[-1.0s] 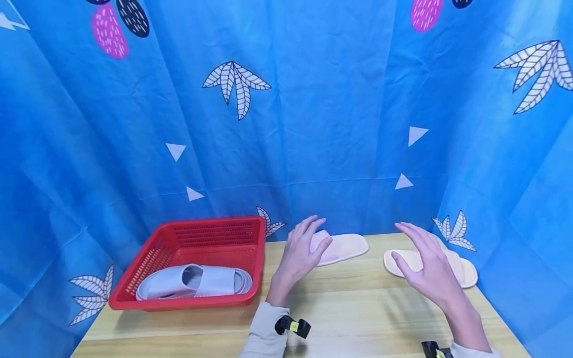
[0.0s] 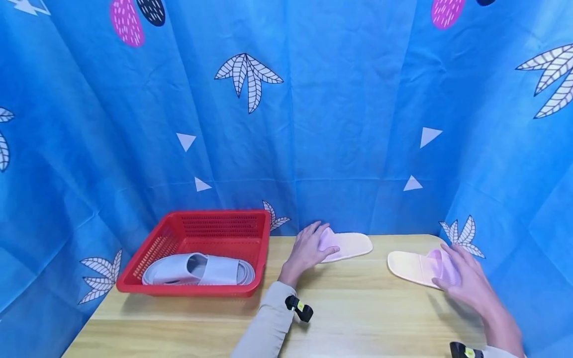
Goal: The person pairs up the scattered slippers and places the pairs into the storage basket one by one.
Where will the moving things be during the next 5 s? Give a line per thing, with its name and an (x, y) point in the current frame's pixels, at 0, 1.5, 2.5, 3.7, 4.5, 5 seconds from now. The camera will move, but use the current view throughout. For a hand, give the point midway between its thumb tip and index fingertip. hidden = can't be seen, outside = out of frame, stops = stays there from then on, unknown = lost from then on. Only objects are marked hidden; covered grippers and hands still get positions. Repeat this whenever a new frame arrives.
pink slipper: (338, 245) (334, 258) (327, 240) (293, 225) (299, 228) (299, 229)
pink slipper: (430, 270) (428, 277) (435, 264) (436, 241) (410, 241) (397, 242)
left hand: (329, 235) (323, 254) (314, 238) (278, 230) (283, 232) (284, 232)
right hand: (436, 261) (432, 279) (443, 264) (458, 248) (435, 248) (427, 244)

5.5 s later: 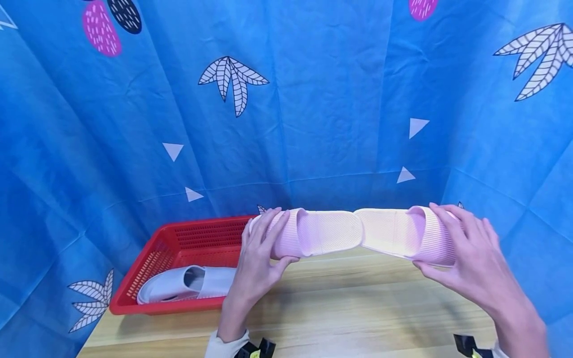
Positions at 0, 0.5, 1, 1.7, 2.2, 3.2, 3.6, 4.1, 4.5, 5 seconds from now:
pink slipper: (306, 234) (310, 235) (313, 237) (317, 239) (322, 241) (329, 246) (331, 248) (333, 250) stops
pink slipper: (415, 235) (410, 235) (408, 238) (396, 239) (390, 241) (379, 247) (374, 248) (365, 252) (362, 254) (361, 257)
right hand: (423, 235) (418, 235) (413, 237) (398, 240) (391, 242) (380, 250) (372, 251) (363, 255) (360, 258) (365, 261)

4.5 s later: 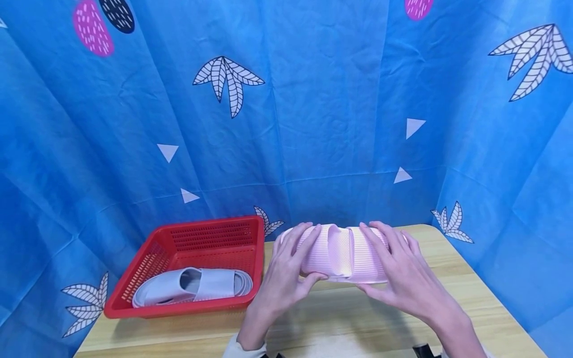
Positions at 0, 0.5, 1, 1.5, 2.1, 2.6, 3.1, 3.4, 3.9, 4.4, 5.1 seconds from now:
pink slipper: (330, 252) (331, 254) (331, 255) (332, 258) (333, 259) (327, 254) (331, 244) (329, 242) (331, 239) (330, 238) (321, 237)
pink slipper: (359, 255) (358, 258) (356, 259) (355, 261) (354, 263) (349, 260) (354, 251) (354, 248) (355, 247) (354, 246) (344, 243)
left hand: (320, 254) (321, 256) (324, 258) (328, 261) (329, 261) (319, 257) (282, 255) (257, 262) (221, 274) (190, 294) (189, 309)
right hand: (357, 258) (361, 262) (360, 264) (357, 266) (354, 267) (349, 261) (355, 253) (353, 252) (354, 252) (352, 250) (343, 248)

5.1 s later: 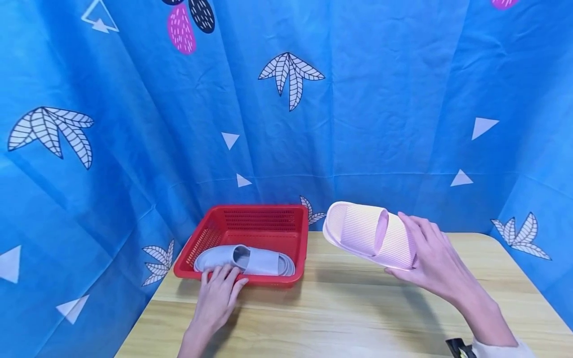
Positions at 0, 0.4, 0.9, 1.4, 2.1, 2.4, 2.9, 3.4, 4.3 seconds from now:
pink slipper: (368, 232) (359, 227) (326, 218) (293, 212) (257, 217) (246, 221) (243, 229) (244, 234) (251, 236)
pink slipper: (392, 241) (381, 238) (347, 227) (313, 219) (273, 220) (260, 224) (254, 231) (257, 238) (267, 241)
right hand: (390, 245) (379, 240) (345, 229) (313, 221) (273, 224) (260, 225) (251, 231) (254, 241) (271, 231)

